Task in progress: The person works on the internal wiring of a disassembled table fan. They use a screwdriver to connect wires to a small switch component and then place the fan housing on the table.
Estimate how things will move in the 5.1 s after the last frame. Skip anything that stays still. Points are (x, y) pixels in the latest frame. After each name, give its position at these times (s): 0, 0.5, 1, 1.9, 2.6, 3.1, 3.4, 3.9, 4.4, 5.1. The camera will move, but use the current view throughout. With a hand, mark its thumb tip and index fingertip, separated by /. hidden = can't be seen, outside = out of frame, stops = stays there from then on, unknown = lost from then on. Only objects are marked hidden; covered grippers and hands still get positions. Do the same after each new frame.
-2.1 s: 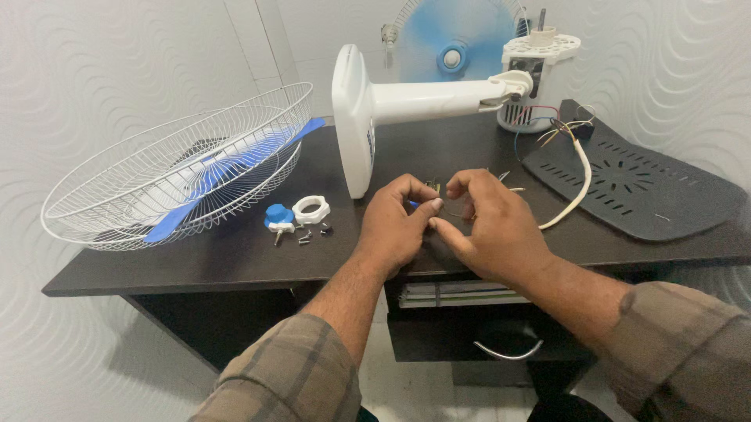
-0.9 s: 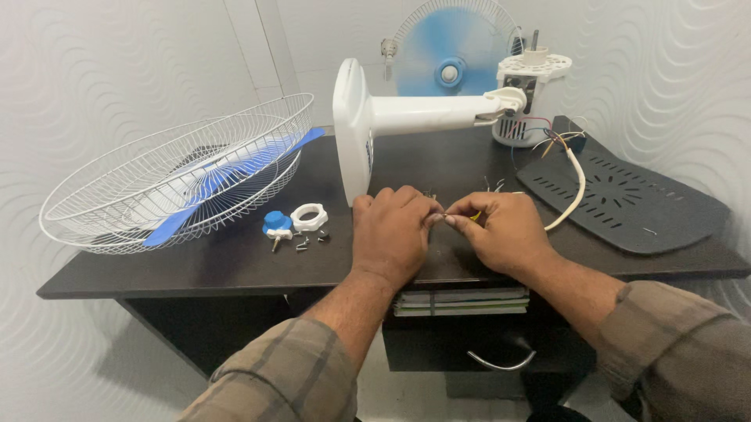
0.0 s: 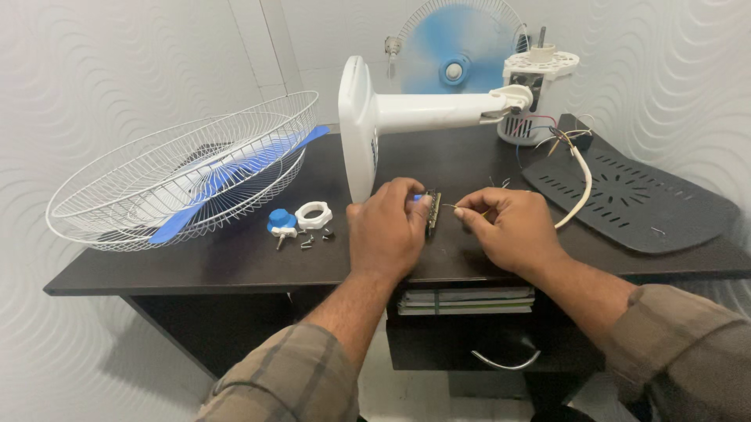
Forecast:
left hand: (428, 195)/(422, 195) (441, 214)/(437, 218) (450, 222)/(439, 207) (440, 198)/(432, 204) (432, 207)/(429, 223) (439, 212)/(436, 216) (432, 209)/(424, 226) (448, 218)/(441, 225) (448, 226)/(410, 196) (441, 216)/(423, 210)

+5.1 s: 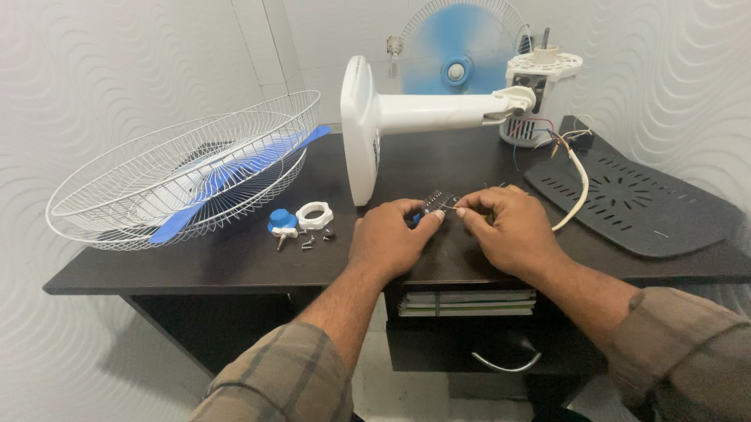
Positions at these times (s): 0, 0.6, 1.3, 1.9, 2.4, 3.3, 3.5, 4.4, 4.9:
switch block with blue buttons: (432, 207) (436, 211) (436, 212) (436, 214) (439, 216) (444, 219) stops
left hand: (442, 217)/(424, 210) (449, 220)/(429, 209) (450, 222)/(432, 212) (455, 228)/(432, 214) (460, 239)/(437, 215) (436, 223)/(433, 219) (434, 218)/(429, 220) (439, 218)/(431, 222) (439, 224)/(436, 223)
right hand: (461, 213)/(461, 210) (460, 211)/(456, 210) (460, 209)/(457, 208) (459, 211)/(458, 209) (458, 215)/(459, 212) (453, 224)/(457, 219) (452, 227)/(453, 221) (452, 231)/(445, 214) (451, 231)/(455, 220)

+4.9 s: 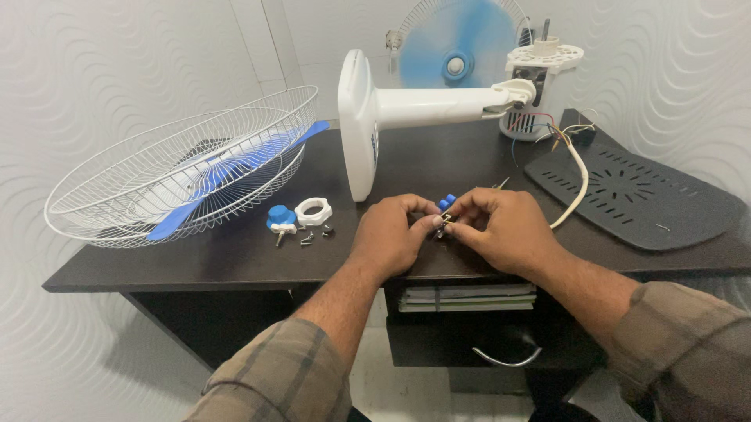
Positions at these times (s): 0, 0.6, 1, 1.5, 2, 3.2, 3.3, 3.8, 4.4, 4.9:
left hand: (439, 220)/(436, 219) (449, 233)/(439, 224) (448, 232)/(436, 223) (450, 229)/(438, 220) (447, 227)/(444, 223) (444, 237)/(442, 222) (445, 237)/(443, 223) (447, 237)/(443, 222) (441, 220)/(435, 218) (440, 217)/(435, 219)

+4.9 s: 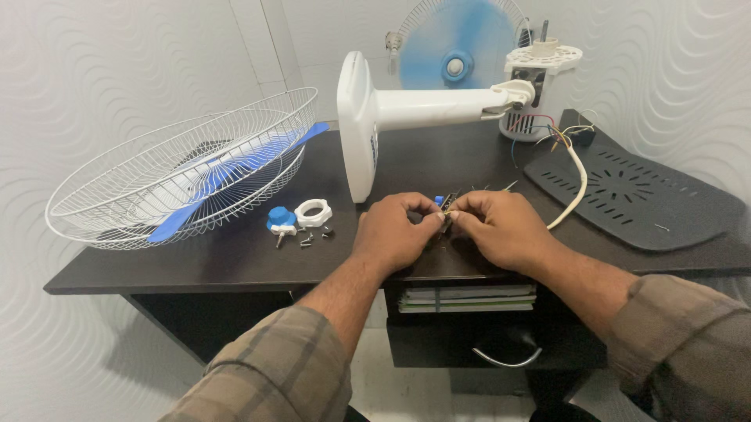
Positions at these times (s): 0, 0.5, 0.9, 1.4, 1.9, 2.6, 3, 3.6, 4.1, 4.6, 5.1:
right hand: (454, 216)/(452, 222) (453, 216)/(450, 219) (454, 215)/(453, 218) (452, 216)/(450, 218) (460, 220)/(456, 216) (458, 223)/(457, 219) (455, 222)/(454, 222) (456, 219)/(461, 217) (460, 222)/(460, 217) (512, 184)/(517, 174) (471, 204)/(490, 181)

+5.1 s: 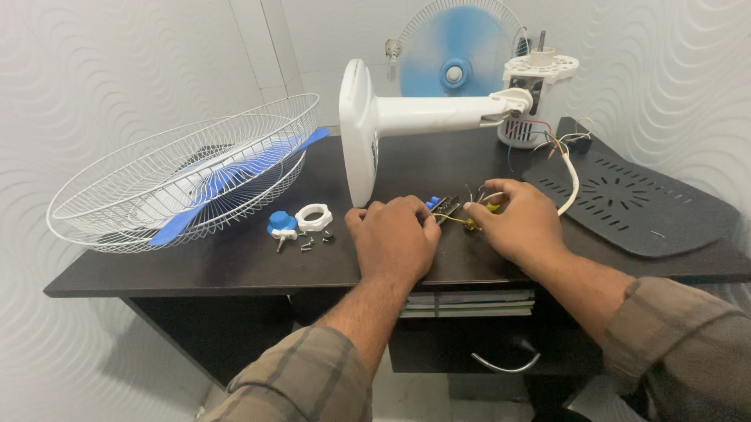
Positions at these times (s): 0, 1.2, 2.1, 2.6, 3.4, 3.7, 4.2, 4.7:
left hand: (430, 224)/(424, 228) (451, 215)/(437, 206) (446, 219)/(444, 221) (445, 215)/(441, 216) (446, 219)/(442, 220) (437, 206)/(432, 212) (445, 215)/(438, 221) (448, 220)/(441, 217)
right hand: (471, 209)/(489, 187) (466, 212)/(466, 210) (484, 209)/(500, 183) (460, 222)/(459, 215) stops

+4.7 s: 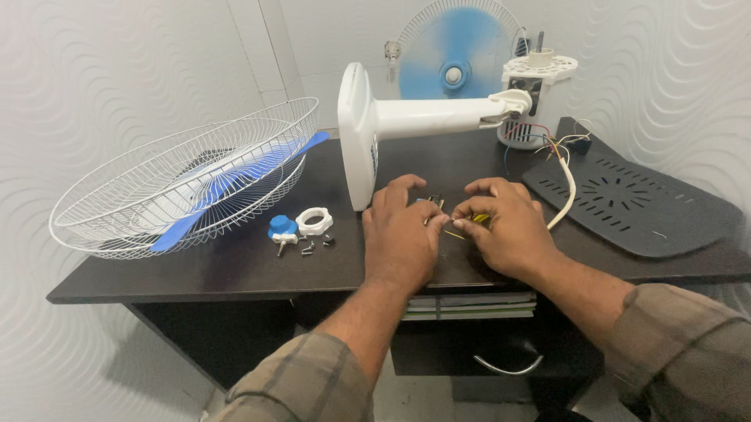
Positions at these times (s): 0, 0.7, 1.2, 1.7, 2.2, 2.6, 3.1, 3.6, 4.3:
left hand: (445, 221)/(439, 219) (438, 213)/(438, 232) (443, 219)/(438, 222) (441, 221)/(438, 220) (426, 206)/(426, 225) (444, 227)/(442, 213) (441, 216)/(437, 214) (425, 204)/(424, 221) (442, 221)/(437, 221)

